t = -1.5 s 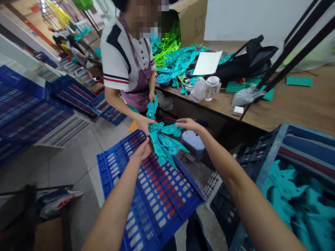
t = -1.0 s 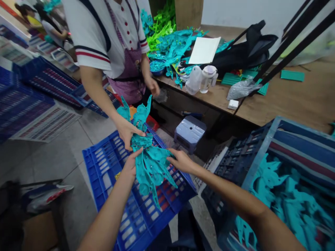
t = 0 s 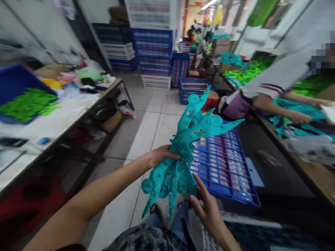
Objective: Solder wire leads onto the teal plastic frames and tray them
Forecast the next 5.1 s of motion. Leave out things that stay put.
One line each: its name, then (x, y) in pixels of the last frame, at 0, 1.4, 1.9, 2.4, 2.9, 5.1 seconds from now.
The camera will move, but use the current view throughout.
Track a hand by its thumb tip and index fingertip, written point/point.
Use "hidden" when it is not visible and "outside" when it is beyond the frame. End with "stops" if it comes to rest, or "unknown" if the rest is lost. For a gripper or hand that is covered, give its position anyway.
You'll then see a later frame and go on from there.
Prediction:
bunch of teal plastic frames: (182, 148) hidden hidden hidden outside hidden
right hand: (190, 193)/(191, 174) outside unknown

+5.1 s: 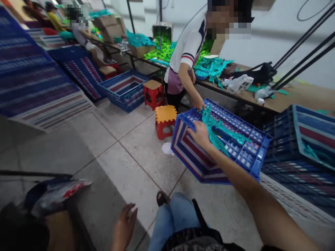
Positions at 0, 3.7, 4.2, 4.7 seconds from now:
bunch of teal plastic frames with wires: (217, 130) hidden hidden outside
red stool with yellow foam mat: (166, 119) outside outside outside
left hand: (136, 211)/(136, 207) outside unknown

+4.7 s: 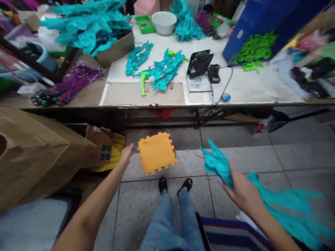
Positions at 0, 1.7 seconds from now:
bunch of teal plastic frames with wires: (251, 190) (165, 61)
right hand: (227, 182)/(231, 161) (160, 61)/(157, 63)

